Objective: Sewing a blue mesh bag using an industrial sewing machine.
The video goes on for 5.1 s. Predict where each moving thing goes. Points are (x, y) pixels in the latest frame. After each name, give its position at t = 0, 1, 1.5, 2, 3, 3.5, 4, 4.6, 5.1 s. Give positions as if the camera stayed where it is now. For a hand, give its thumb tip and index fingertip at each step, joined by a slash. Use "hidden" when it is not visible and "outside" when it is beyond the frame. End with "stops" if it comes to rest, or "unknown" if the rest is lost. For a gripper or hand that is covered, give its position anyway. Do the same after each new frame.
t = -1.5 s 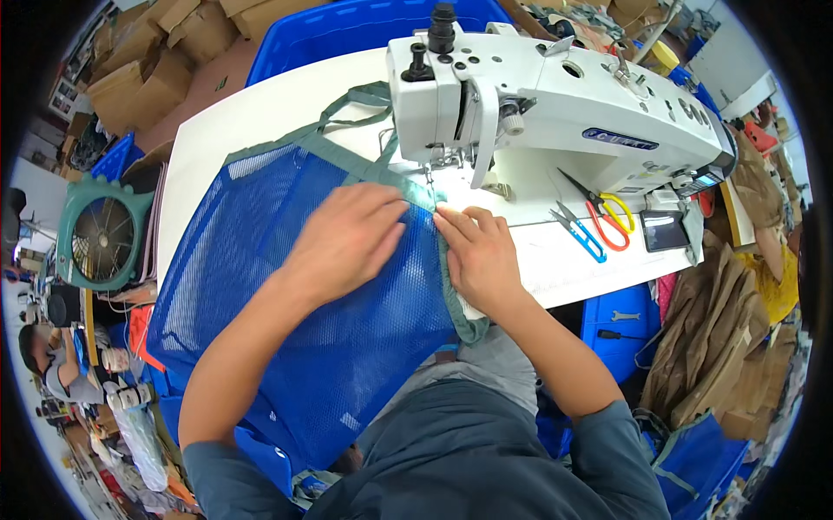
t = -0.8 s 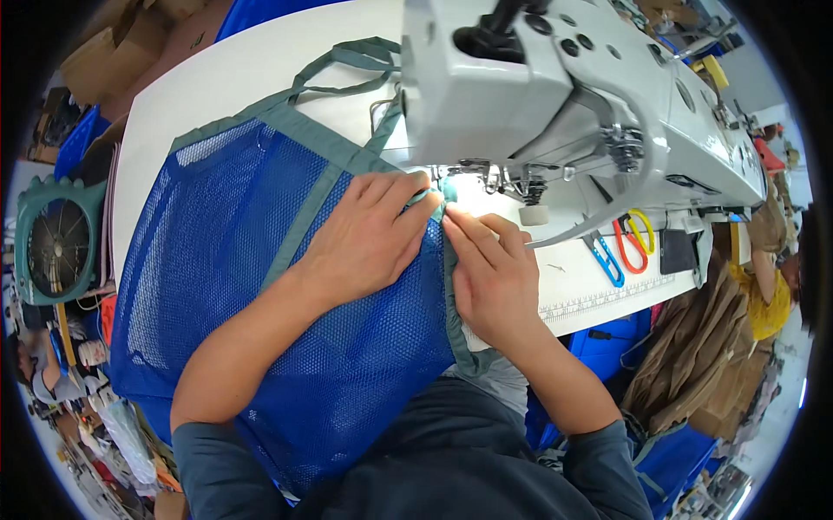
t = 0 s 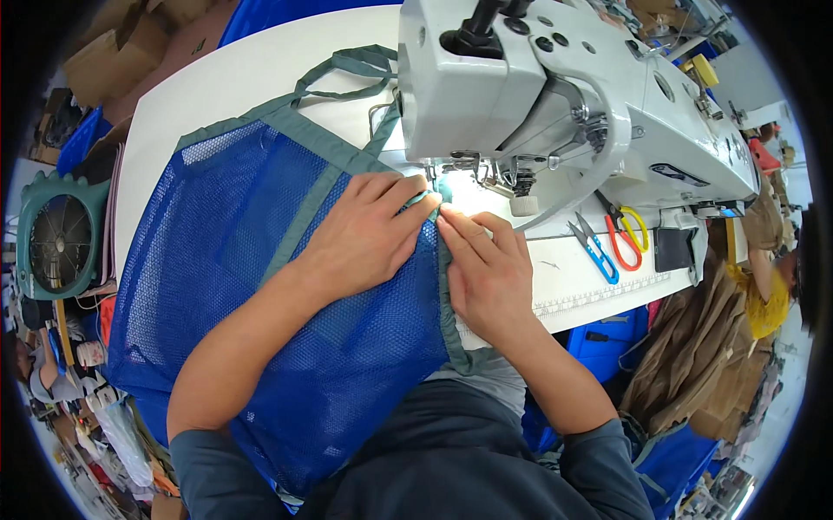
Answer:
blue mesh bag with green trim: (276, 270) (274, 274) (270, 276) (275, 270) (315, 332) (303, 323) (271, 274) (272, 271) (268, 265)
left hand: (409, 230)/(433, 202) (410, 232)/(434, 203) (406, 227)/(430, 199) (401, 227)/(421, 198) (389, 211)/(375, 208) (386, 227)/(404, 211) (397, 232)/(423, 201) (404, 229)/(430, 199) (402, 221)/(424, 191)
right hand: (456, 261)/(443, 220) (455, 262)/(443, 219) (451, 262)/(439, 218) (454, 277)/(461, 251) (454, 279)/(450, 254) (449, 335)/(440, 321) (456, 259)/(446, 221) (456, 260)/(445, 221) (454, 250)/(441, 211)

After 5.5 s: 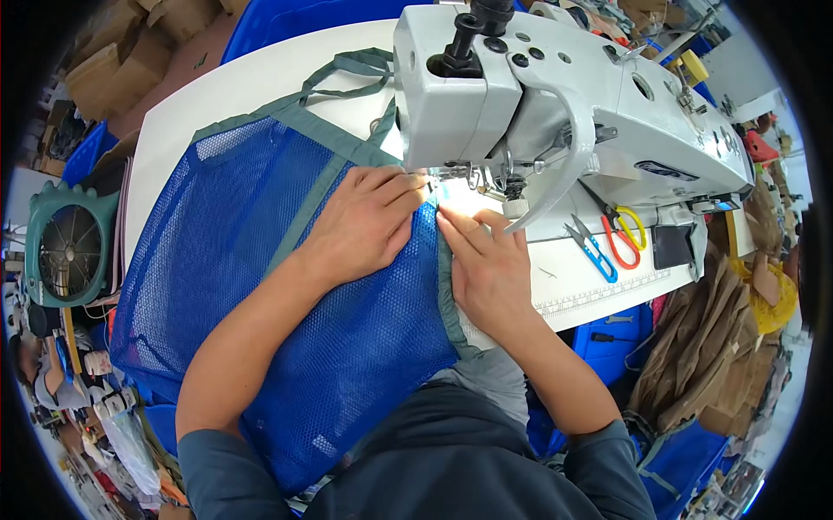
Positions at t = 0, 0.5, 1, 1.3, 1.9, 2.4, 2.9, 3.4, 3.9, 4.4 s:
blue mesh bag with green trim: (276, 266) (276, 269) (281, 278) (282, 279) (277, 284) (279, 277) (274, 270) (284, 273) (284, 263) (272, 272)
left hand: (404, 217)/(419, 197) (407, 214)/(419, 189) (400, 203)/(420, 184) (399, 205)/(420, 186) (395, 210)/(417, 195) (402, 219)/(418, 196) (403, 215)/(417, 192) (410, 208)/(421, 188) (402, 196)/(406, 176) (405, 185)/(417, 164)
right hand: (454, 252)/(440, 215) (455, 255)/(441, 216) (447, 294)/(458, 261) (470, 300)/(445, 279) (441, 282)/(436, 259) (456, 266)/(439, 230) (459, 258)/(438, 226) (461, 251)/(441, 217) (463, 244)/(445, 211) (465, 235)/(441, 204)

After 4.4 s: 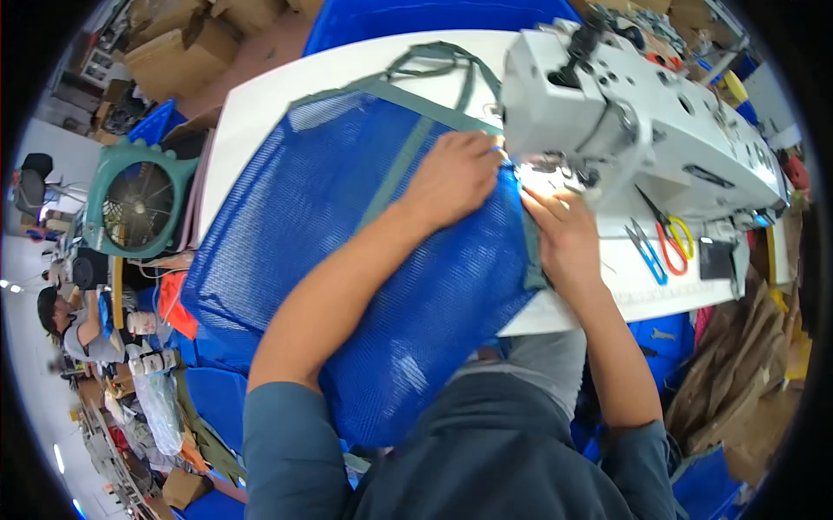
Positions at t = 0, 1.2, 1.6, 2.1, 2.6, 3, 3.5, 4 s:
blue mesh bag with green trim: (358, 240) (326, 309) (340, 314) (331, 329) (311, 336) (309, 336) (329, 309) (321, 295)
left hand: (489, 175)/(499, 158) (405, 177)/(401, 188) (425, 195)/(444, 168) (449, 223)/(460, 189) (298, 210)/(327, 218) (280, 222)/(303, 231) (229, 178)/(246, 172) (232, 204)/(243, 207)
right hand: (539, 225)/(520, 194) (436, 232)/(433, 230) (459, 243)/(447, 231) (441, 254)/(434, 253) (422, 311)/(406, 289) (411, 329)/(389, 306) (457, 272)/(455, 255) (463, 259)/(464, 269)

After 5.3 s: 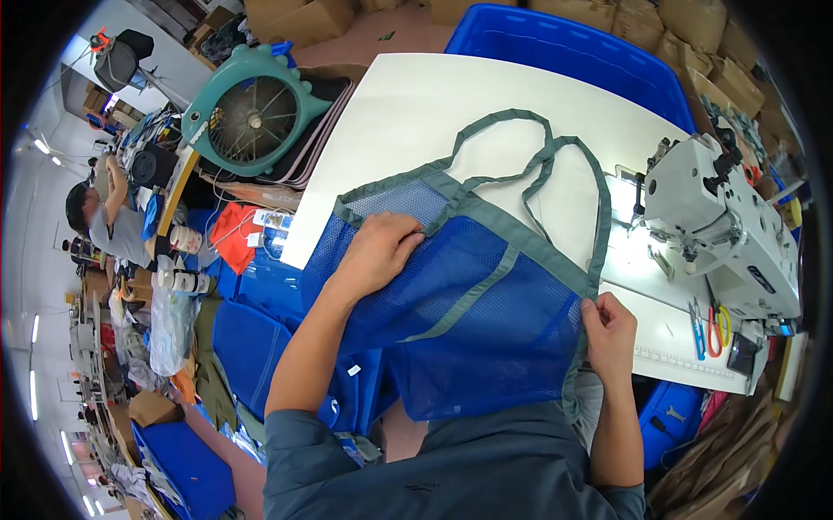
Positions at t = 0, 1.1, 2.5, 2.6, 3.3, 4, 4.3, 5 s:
blue mesh bag with green trim: (462, 292) (436, 287) (436, 335) (436, 335) (422, 317) (437, 316) (450, 322) (451, 323)
left hand: (421, 238)/(420, 234) (310, 189)/(320, 185) (322, 261)/(337, 215) (319, 260)/(337, 213) (317, 274)/(327, 269) (389, 274)/(383, 267) (367, 293)/(381, 276) (368, 285)/(370, 296)
right hand: (585, 301)/(590, 320) (589, 302)/(597, 321) (450, 479)/(430, 470) (455, 478)/(428, 467) (379, 209)/(399, 218) (393, 198)/(419, 209) (411, 200)/(441, 215) (431, 202)/(446, 208)

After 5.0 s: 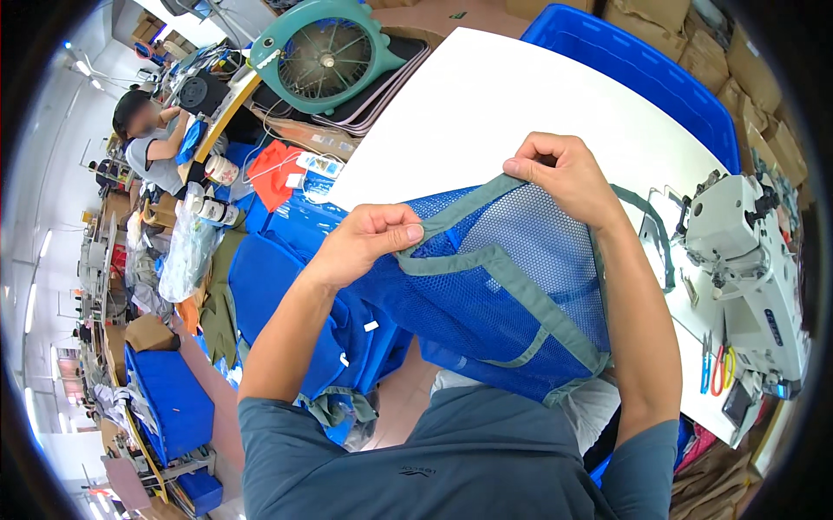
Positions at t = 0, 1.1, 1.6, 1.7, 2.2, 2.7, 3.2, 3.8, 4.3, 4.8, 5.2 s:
blue mesh bag with green trim: (497, 286) (545, 205) (532, 228) (535, 229) (524, 221) (543, 197) (569, 208) (544, 191) (567, 161) (581, 168) (552, 171)
left hand: (424, 230)/(422, 243) (552, 40)/(550, 38) (629, 198)/(606, 192) (630, 208)/(605, 203) (579, 89)/(578, 106) (608, 141)/(600, 139) (629, 285)/(646, 287) (591, 197)/(596, 175) (606, 231)/(625, 240) (632, 255)/(630, 257) (603, 208)/(601, 209)
right hand: (502, 166)/(514, 176) (626, 188)/(621, 210) (637, 188)/(627, 181) (640, 178)/(632, 169) (581, 278)/(576, 264) (602, 304)/(603, 304) (605, 305)/(610, 294) (594, 302)/(607, 271) (607, 287)/(624, 255) (621, 290)/(632, 271) (602, 272)/(613, 243)

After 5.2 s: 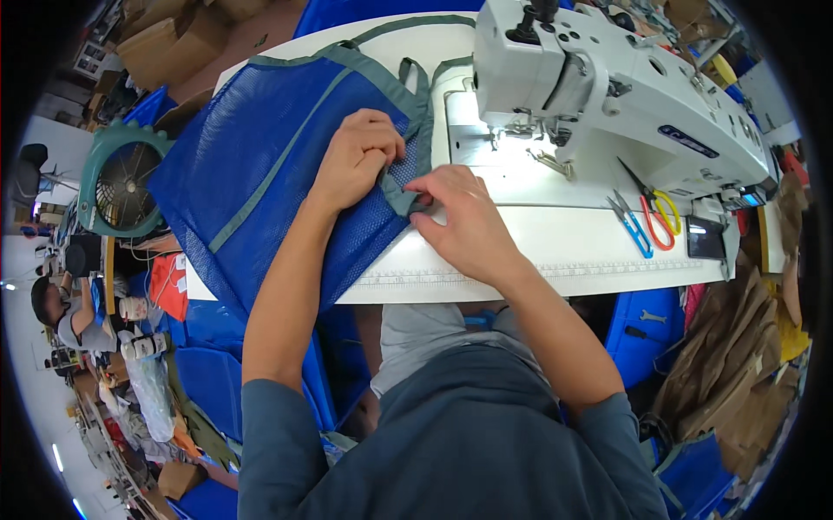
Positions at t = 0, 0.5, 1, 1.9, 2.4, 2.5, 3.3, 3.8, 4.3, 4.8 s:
blue mesh bag with green trim: (297, 169) (293, 170) (323, 156) (309, 169) (311, 172) (311, 171) (304, 173) (301, 181) stops
left hand: (379, 158)/(380, 159) (359, 152)/(365, 152) (381, 186)/(385, 185) (396, 185)/(381, 193) (401, 188)/(385, 188) (399, 187)/(388, 186) (391, 178)/(371, 179) (373, 178)/(351, 177) (369, 179)/(345, 180) (366, 182)/(349, 180)
right hand: (416, 221)/(409, 184) (410, 224)/(404, 172) (438, 221)/(432, 194) (429, 210)/(428, 205) (425, 187)/(418, 189) (431, 189)/(424, 190) (435, 217)/(436, 227) (435, 220)/(434, 230) (433, 188)/(430, 193) (409, 231)/(420, 231)

